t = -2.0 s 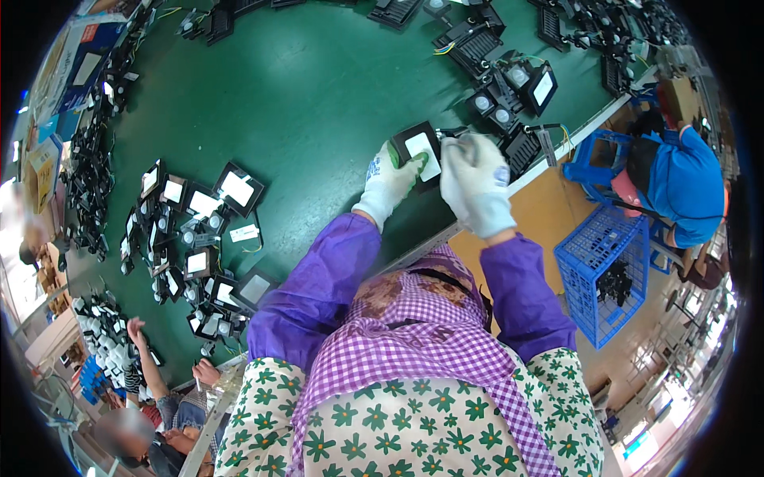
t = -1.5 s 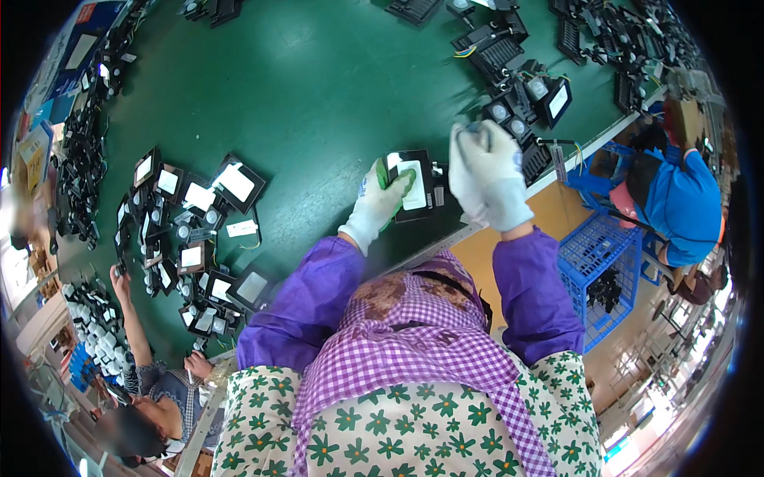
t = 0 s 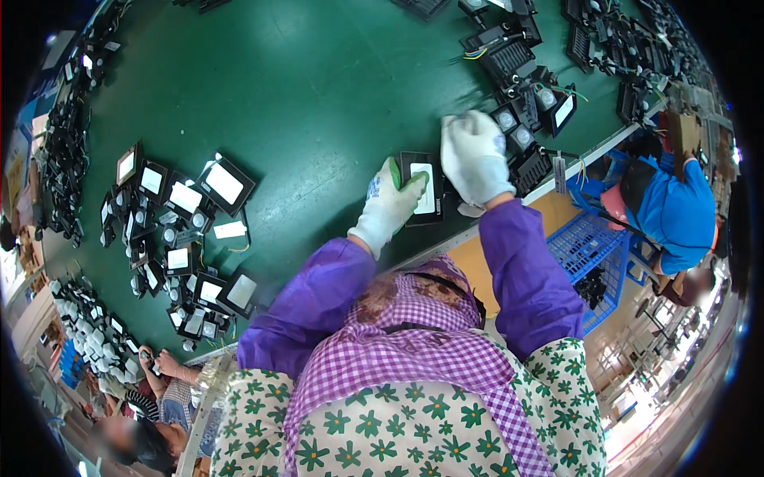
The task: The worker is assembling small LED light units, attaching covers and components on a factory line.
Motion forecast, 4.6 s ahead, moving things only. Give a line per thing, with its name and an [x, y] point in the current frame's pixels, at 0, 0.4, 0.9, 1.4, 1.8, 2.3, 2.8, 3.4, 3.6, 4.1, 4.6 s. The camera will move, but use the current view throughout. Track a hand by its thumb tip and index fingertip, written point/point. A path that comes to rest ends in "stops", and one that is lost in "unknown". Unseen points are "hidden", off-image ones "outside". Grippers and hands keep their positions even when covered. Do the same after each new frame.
black LED floodlight with sensor: [420, 187] [417, 182] [424, 184] [420, 181] [419, 186] [407, 172] [283, 185] hidden hidden hidden [197, 245]
black LED floodlight with sensor: [534, 169] [534, 169] [534, 169] [534, 169] [534, 169] [534, 169] [534, 169] [534, 169] [534, 169] [491, 173] [424, 163]
white wiping cloth: [455, 161] [445, 199] [447, 171] [449, 187] [457, 157] [464, 219] [456, 215] [452, 218] [450, 216] [442, 232] [449, 188]
small metal scraper blade: hidden [426, 161] [433, 128] [436, 133] [450, 107] [487, 175] [475, 175] hidden hidden hidden [442, 146]
left hand: [423, 176]/[409, 169] [420, 176]/[409, 169] [420, 175]/[413, 164] [419, 175]/[414, 163] [412, 173]/[411, 162] [412, 172]/[388, 128] [280, 163]/[256, 135] [253, 148]/[243, 98] [490, 140]/[524, 124] [457, 186]/[467, 167] [410, 218]/[411, 191]
right hand: [458, 124]/[460, 127] [441, 155]/[448, 158] [434, 138]/[442, 140] [440, 142]/[448, 149] [452, 119]/[457, 125] [481, 174]/[483, 179] [470, 176]/[475, 178] [453, 201]/[463, 200] [452, 201]/[462, 199] [437, 225]/[444, 220] [445, 161]/[455, 159]

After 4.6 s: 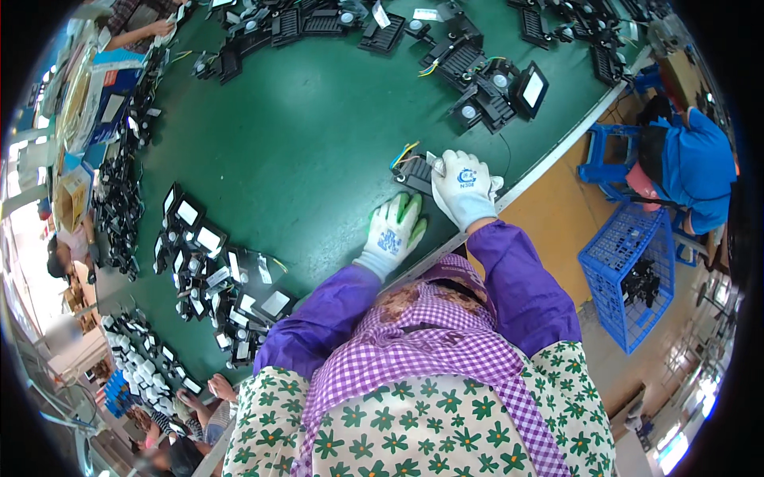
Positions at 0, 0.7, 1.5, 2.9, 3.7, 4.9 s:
black LED floodlight with sensor: [418, 176] [393, 188] [408, 200] [412, 214] [417, 202] [433, 198]
white wiping cloth: [446, 194] [472, 188] [423, 224] [422, 194] [431, 222] [455, 146]
left hand: [418, 229]/[413, 203] [374, 183]/[371, 177] [399, 231]/[390, 184] [409, 235]/[397, 192] [411, 236]/[399, 195] [441, 234]/[405, 190]
right hand: [436, 170]/[446, 168] [471, 168]/[482, 162] [417, 211]/[421, 203] [415, 179]/[419, 176] [423, 195]/[429, 194] [439, 167]/[446, 148]

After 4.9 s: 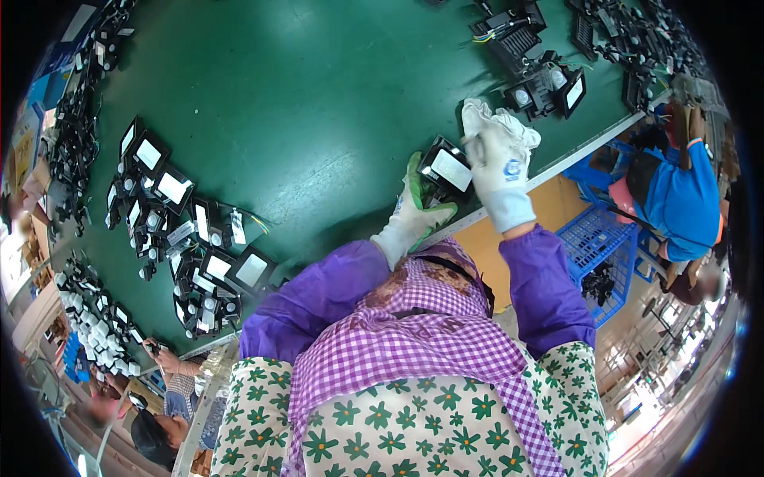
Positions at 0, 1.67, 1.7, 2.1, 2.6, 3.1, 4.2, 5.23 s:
black LED floodlight with sensor: [448, 169] [450, 175] [450, 172] [452, 171] [457, 167] [452, 168] [441, 166] [439, 183]
white wiping cloth: [494, 125] [505, 138] [505, 138] [505, 138] [505, 138] [505, 138] [458, 202] [458, 179]
small metal scraper blade: hidden hidden hidden hidden [449, 183] [452, 178] [441, 173] [443, 133]
left hand: [453, 211]/[418, 154] [475, 221]/[428, 161] [475, 221]/[429, 161] [474, 221]/[429, 162] [475, 218]/[431, 158] [463, 219]/[433, 155] [439, 210]/[425, 155] [443, 214]/[433, 155]
right hand: [471, 141]/[481, 124] [449, 157]/[454, 152] [450, 154]/[454, 149] [453, 158]/[457, 154] [447, 184]/[447, 175] [450, 183]/[450, 174] [457, 165]/[466, 165] [448, 137]/[455, 133]

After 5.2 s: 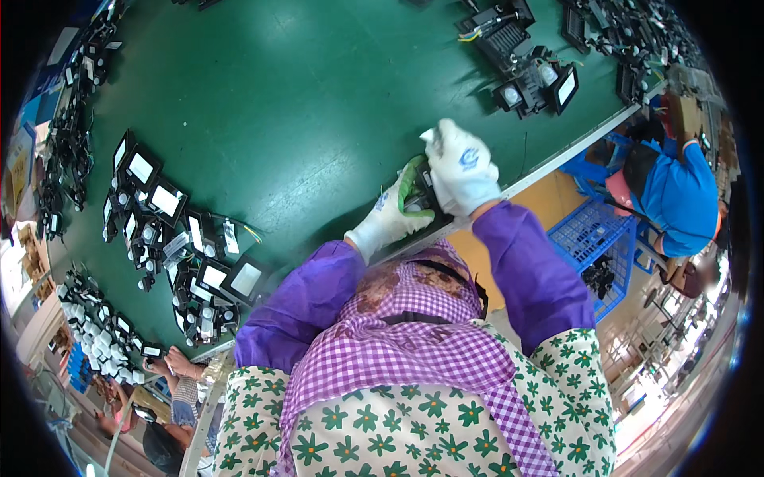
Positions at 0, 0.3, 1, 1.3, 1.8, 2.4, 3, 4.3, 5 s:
black LED floodlight with sensor: [427, 186] [427, 186] [418, 175] [429, 177] [237, 222] stops
black LED floodlight with sensor: [524, 94] [524, 94] [524, 94] [524, 94] [524, 94] [535, 96] [450, 155] [404, 169] [412, 165]
white wiping cloth: [444, 181] [452, 195] [446, 165] [444, 145] [435, 167] [443, 189] [481, 162] [469, 164] [447, 193]
left hand: [431, 217]/[419, 158] [425, 219]/[418, 163] [416, 212]/[398, 157] [420, 210]/[395, 158] [235, 248]/[224, 242] [491, 125]/[505, 98] [445, 207]/[447, 183] [382, 183]/[360, 172] [415, 205]/[396, 154]
right hand: [432, 139]/[440, 135] [436, 146]/[445, 145] [448, 174]/[453, 151] [439, 123]/[448, 121] [424, 152]/[437, 151] [424, 186]/[428, 168] [475, 146]/[486, 137] [460, 159]/[473, 140] [438, 151]/[442, 151]

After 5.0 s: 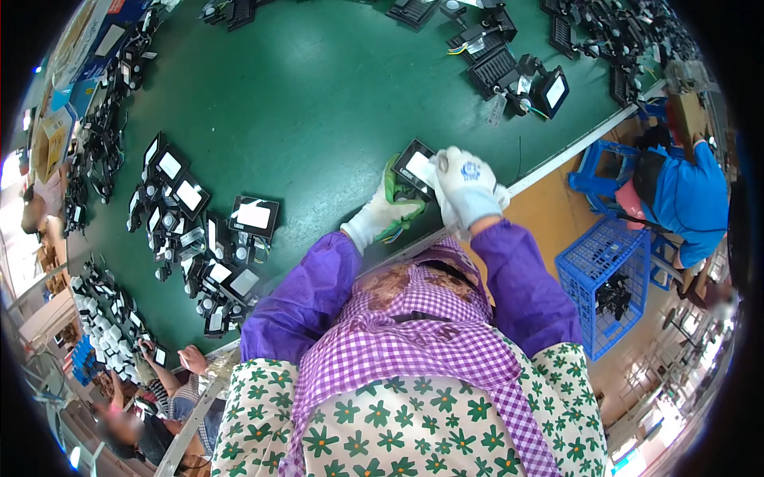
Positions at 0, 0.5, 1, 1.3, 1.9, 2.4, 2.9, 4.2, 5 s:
black LED floodlight with sensor: [417, 171] [407, 188] [419, 181] [415, 189] [422, 175] [409, 194] [337, 172] [242, 170] [242, 170]
black LED floodlight with sensor: [494, 72] [494, 72] [494, 72] [494, 72] [494, 72] [494, 72] [494, 72] [475, 146] [464, 159]
white wiping cloth: [449, 197] [434, 176] [435, 166] [428, 157] [456, 214] [443, 144] [454, 188] [493, 214] [496, 186]
small metal scraper blade: hidden hidden [409, 132] [394, 137] [383, 141] [374, 144] hidden hidden hidden
left hand: [419, 208]/[403, 163] [426, 208]/[406, 159] [424, 209]/[403, 160] [422, 211]/[404, 165] [420, 212]/[401, 165] [427, 211]/[405, 163] [337, 204]/[329, 189] [451, 175]/[466, 166] [471, 201]/[468, 171]
right hand: [441, 159]/[445, 160] [409, 164]/[414, 159] [416, 146]/[417, 142] [404, 147]/[404, 138] [454, 177]/[455, 175] [391, 146]/[394, 141] [447, 157]/[456, 160] [498, 181]/[500, 193] [523, 144]/[519, 148]

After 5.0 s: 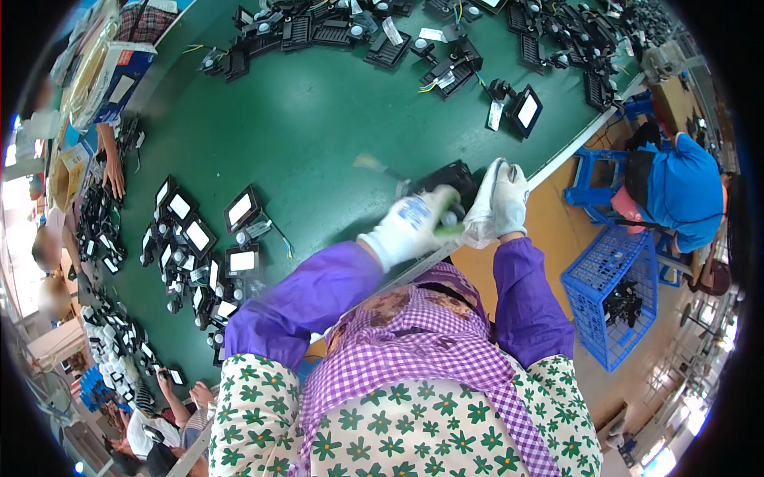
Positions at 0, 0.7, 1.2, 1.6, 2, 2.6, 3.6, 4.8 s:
black LED floodlight with sensor: [446, 187] [404, 198] [402, 200] [402, 201] [395, 225] [407, 202] [396, 216] [393, 196]
white wiping cloth: [481, 210] [458, 203] [429, 235] [425, 244] [416, 222] [431, 246] [415, 205] [433, 210]
small metal scraper blade: hidden hidden hidden [391, 216] [378, 191] [403, 230] hidden [400, 194]
left hand: [453, 226]/[448, 198] [400, 222]/[392, 193] [405, 231]/[388, 193] [408, 240]/[397, 201] [409, 241]/[392, 199] [413, 238]/[392, 195] [411, 243]/[397, 202] [394, 230]/[382, 198]
right hand: [502, 165]/[501, 169] [455, 176]/[459, 164] [419, 204]/[422, 200] [404, 201]/[409, 198] [385, 184]/[389, 187] [412, 212]/[412, 207] [399, 179]/[401, 172] [405, 189]/[409, 187]

